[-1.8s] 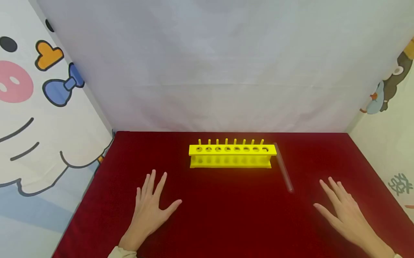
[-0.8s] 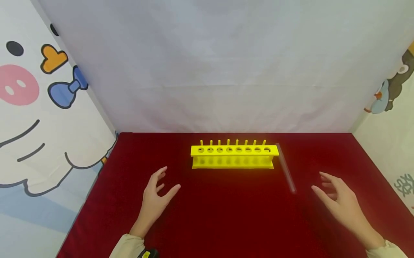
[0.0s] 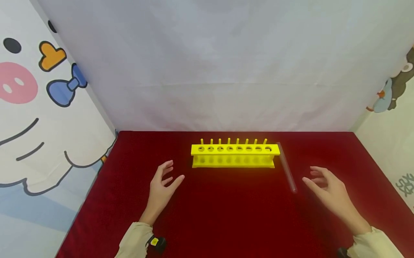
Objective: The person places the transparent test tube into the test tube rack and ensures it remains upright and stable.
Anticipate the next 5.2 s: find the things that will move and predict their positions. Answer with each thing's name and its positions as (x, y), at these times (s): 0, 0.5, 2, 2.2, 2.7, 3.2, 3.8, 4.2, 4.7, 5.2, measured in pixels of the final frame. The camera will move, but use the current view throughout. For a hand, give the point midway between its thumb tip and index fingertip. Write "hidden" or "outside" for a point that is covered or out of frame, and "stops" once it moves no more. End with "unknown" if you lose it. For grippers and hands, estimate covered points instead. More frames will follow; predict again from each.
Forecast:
left hand: (177, 167) (181, 160) (188, 150) (189, 150) (193, 149) stops
right hand: (298, 171) (293, 166) (281, 159) (280, 158) (275, 157) (275, 158) (275, 158) (278, 158) (278, 156) (278, 154)

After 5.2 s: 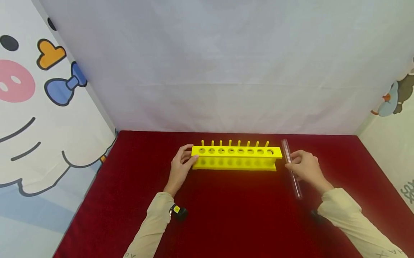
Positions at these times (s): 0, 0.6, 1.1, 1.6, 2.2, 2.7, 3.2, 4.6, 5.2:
transparent test tube: (292, 168) (292, 167) (292, 166) (292, 164) (292, 161) (291, 158) (291, 156) (291, 150) (291, 147)
right hand: (281, 158) (282, 157) (282, 155) (283, 153) (282, 151) (281, 149) (281, 146) (282, 142) (282, 141)

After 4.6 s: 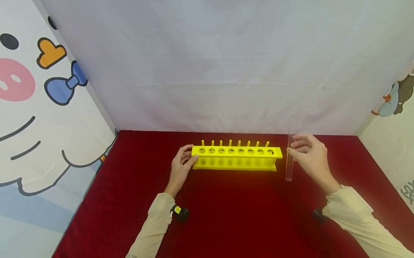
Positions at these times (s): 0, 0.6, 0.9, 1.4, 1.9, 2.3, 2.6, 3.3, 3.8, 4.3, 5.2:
transparent test tube: (291, 150) (291, 147) (291, 147) (291, 144) (291, 143) (291, 142) (290, 140) (289, 138) (287, 135) (284, 132) (281, 131)
right hand: (283, 142) (283, 141) (283, 141) (284, 140) (283, 138) (283, 138) (283, 136) (282, 133) (280, 131) (279, 129) (275, 127)

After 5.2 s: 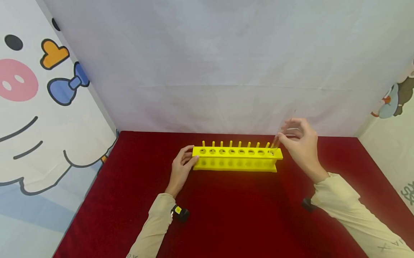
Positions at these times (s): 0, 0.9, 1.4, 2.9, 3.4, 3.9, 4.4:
transparent test tube: (281, 132) (279, 134) (279, 134) (276, 140) (275, 142) (274, 144) (274, 145)
right hand: (276, 128) (273, 130) (272, 132) (270, 136) (269, 138) (268, 139) (268, 142)

